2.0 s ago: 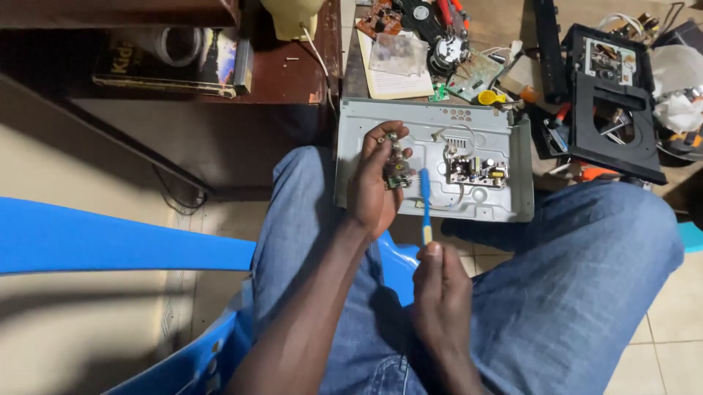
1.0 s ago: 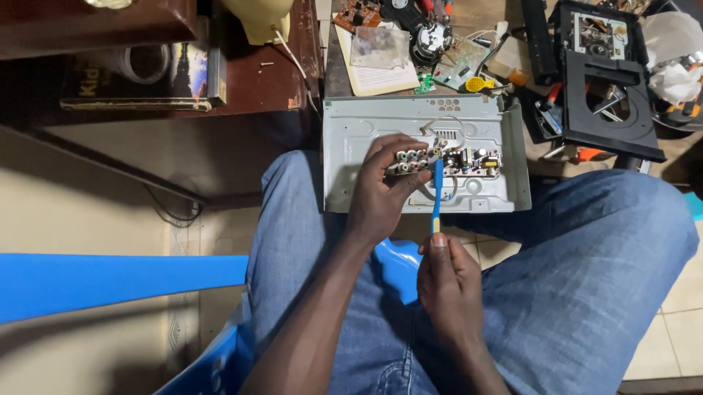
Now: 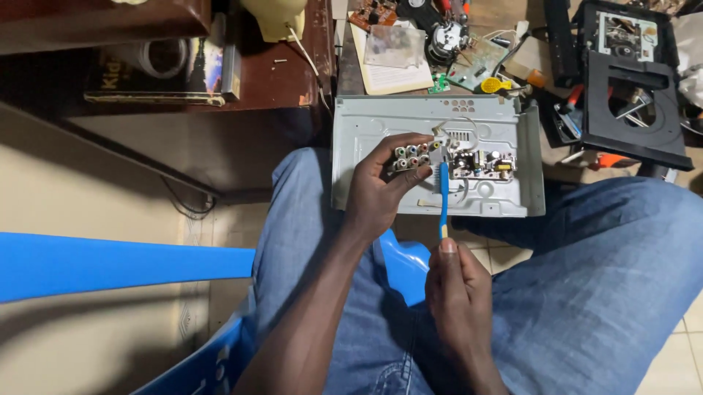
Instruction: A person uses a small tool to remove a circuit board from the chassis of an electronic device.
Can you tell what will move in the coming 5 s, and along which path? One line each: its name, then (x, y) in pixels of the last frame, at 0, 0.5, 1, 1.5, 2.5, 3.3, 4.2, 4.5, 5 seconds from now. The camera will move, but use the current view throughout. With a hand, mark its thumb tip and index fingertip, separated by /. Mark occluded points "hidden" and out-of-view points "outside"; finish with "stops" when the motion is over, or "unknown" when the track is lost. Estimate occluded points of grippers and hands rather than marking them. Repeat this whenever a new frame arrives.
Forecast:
small green circuit board with RCA jacks: (413, 157) (420, 162) (417, 169) (420, 172) (416, 187) (420, 179) (423, 171) (415, 180) (417, 172)
blue toothbrush: (444, 204) (437, 205) (440, 196) (444, 196) (445, 210) (436, 207) (446, 205) (436, 204) (431, 209)
left hand: (428, 166)/(427, 140) (427, 174)/(433, 146) (429, 180)/(435, 153) (435, 182)/(438, 156) (424, 203)/(436, 175) (429, 188)/(434, 160) (430, 185)/(431, 159) (422, 185)/(433, 161) (403, 191)/(425, 154)
right hand: (450, 242)/(441, 278) (445, 242)/(433, 274) (448, 231)/(437, 262) (449, 231)/(441, 263) (462, 237)/(459, 262) (446, 238)/(437, 274) (454, 235)/(452, 271) (444, 232)/(437, 270) (438, 241)/(437, 279)

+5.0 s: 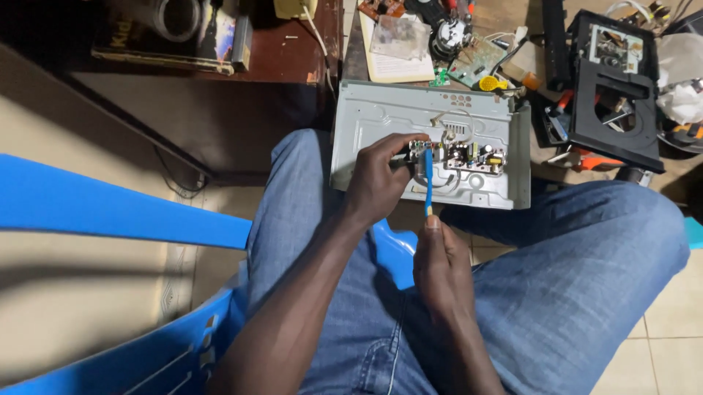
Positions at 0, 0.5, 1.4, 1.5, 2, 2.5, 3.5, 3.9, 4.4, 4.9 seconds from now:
small green circuit board with RCA jacks: (417, 154) (416, 161) (417, 151) (417, 144) (439, 153) (413, 160) (396, 136) (408, 148) (387, 141) (409, 155)
blue toothbrush: (428, 189) (423, 189) (438, 183) (456, 180) (502, 155) (472, 148) (396, 185) (407, 162) (404, 195) (407, 170)
left hand: (403, 171)/(427, 136) (400, 179)/(431, 146) (425, 161)/(428, 133) (425, 156)/(418, 129) (434, 165)/(425, 152) (403, 155)/(421, 125) (383, 109)/(407, 107) (389, 113)/(427, 115) (359, 107)/(391, 102) (395, 116)/(410, 121)
right hand: (433, 219)/(429, 254) (427, 219)/(426, 253) (445, 206)/(432, 242) (451, 205)/(438, 238) (462, 181)/(458, 165) (458, 179)/(429, 167) (403, 223)/(387, 241) (413, 200)/(402, 223) (414, 233)/(398, 253) (412, 203)/(407, 221)

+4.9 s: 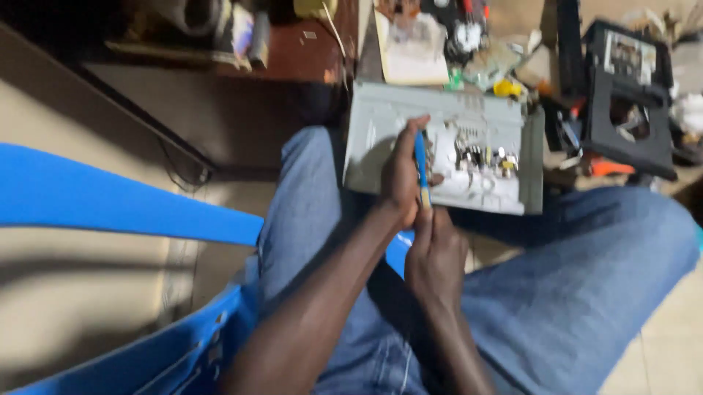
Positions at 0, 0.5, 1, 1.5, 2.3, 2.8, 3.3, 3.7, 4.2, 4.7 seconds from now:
small green circuit board with RCA jacks: (426, 159) (408, 141) (412, 147) (428, 155) (419, 137) (425, 157) (413, 136) (455, 173) (450, 174) (423, 156)
blue toothbrush: (423, 174) (414, 199) (442, 197) (436, 190) (433, 189) (426, 193) (474, 193) (542, 160) (507, 166) (516, 166)
left hand: (415, 119)/(427, 124) (396, 121)/(405, 105) (400, 111)/(406, 98) (422, 123)/(425, 111) (431, 125)/(433, 116) (412, 120)/(431, 114) (395, 101)/(396, 95) (451, 158)/(432, 133) (451, 175)/(437, 151) (420, 152)/(425, 125)
right hand: (428, 208)/(421, 226) (422, 237)/(409, 253) (450, 231)/(443, 266) (444, 224)/(435, 257) (439, 220)/(431, 254) (433, 224)/(418, 250) (448, 215)/(438, 254) (453, 195)/(480, 210) (450, 200)/(471, 214) (492, 196)/(464, 206)

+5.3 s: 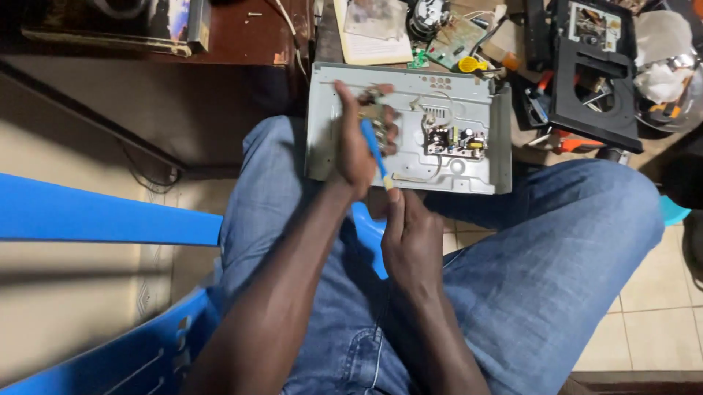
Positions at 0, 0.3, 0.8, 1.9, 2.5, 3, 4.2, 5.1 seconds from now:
small green circuit board with RCA jacks: (373, 121) (358, 112) (361, 117) (381, 118) (387, 128) (375, 123) (387, 132) (385, 136)
blue toothbrush: (379, 160) (368, 164) (382, 181) (408, 174) (414, 151) (400, 180) (416, 154) (413, 176)
left hand: (332, 82)/(387, 88) (317, 78)/(369, 87) (333, 83)/(361, 89) (399, 126)/(376, 97) (405, 135)/(379, 110) (395, 132)/(368, 110) (405, 139)/(382, 114) (405, 147)/(382, 121)
right hand: (394, 187)/(387, 215) (384, 192)/(375, 219) (398, 212)/(386, 244) (417, 203)/(392, 229) (424, 184)/(405, 221) (409, 208)/(391, 248) (424, 184)/(402, 218) (422, 208)/(403, 242)

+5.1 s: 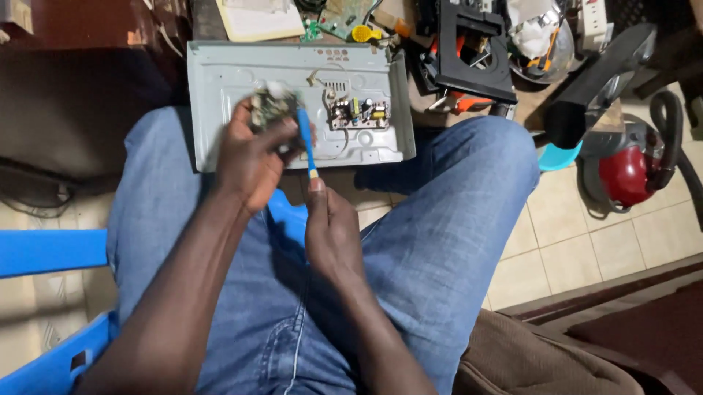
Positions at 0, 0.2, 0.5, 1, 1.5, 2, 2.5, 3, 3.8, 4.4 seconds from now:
small green circuit board with RCA jacks: (277, 113) (296, 126) (244, 103) (272, 119) (252, 116) (254, 119) (243, 113) (270, 124) (252, 116) (282, 130)
blue toothbrush: (309, 151) (321, 137) (314, 144) (307, 123) (287, 154) (290, 142) (281, 162) (282, 148) (316, 146) (313, 143)
left hand: (298, 123)/(271, 98) (322, 143)/(297, 112) (262, 99)/(233, 86) (290, 106)/(256, 90) (271, 108)/(250, 97) (273, 109)/(252, 100) (217, 81)/(230, 71) (233, 92)/(250, 78) (209, 86)/(246, 74) (253, 104)/(284, 86)
right hand: (323, 182)/(311, 220) (327, 158)/(313, 201) (327, 175)/(317, 213) (323, 154)/(309, 191) (305, 184)/(295, 219) (306, 173)/(296, 209) (304, 189)/(295, 224) (301, 171)/(299, 202) (305, 180)/(306, 217) (296, 174)/(284, 149)

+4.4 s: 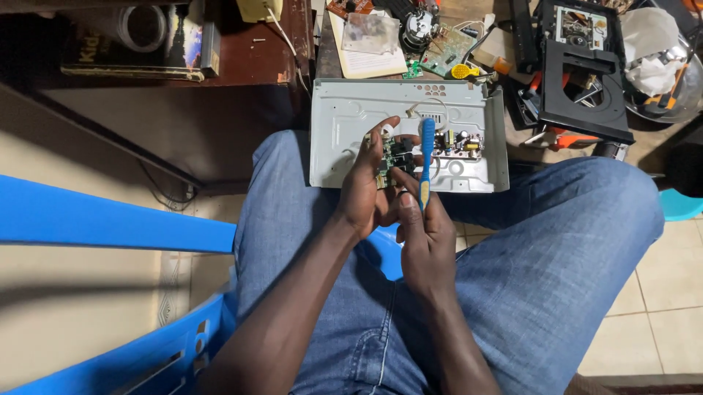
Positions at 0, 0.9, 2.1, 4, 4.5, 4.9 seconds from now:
small green circuit board with RCA jacks: (391, 157) (380, 151) (374, 146) (365, 139) (379, 114) (403, 110)
blue toothbrush: (425, 170) (429, 168) (380, 181) outside (514, 45) (446, 69)
left hand: (374, 134)/(395, 119) (354, 125)/(388, 114) (351, 128)/(369, 95) (340, 121)/(363, 96) (386, 106)/(375, 81) (406, 108)/(390, 72)
right hand: (407, 197)/(397, 174) (418, 195)/(394, 175) (392, 198)/(392, 239) outside (516, 80)/(482, 147) (409, 130)/(439, 131)

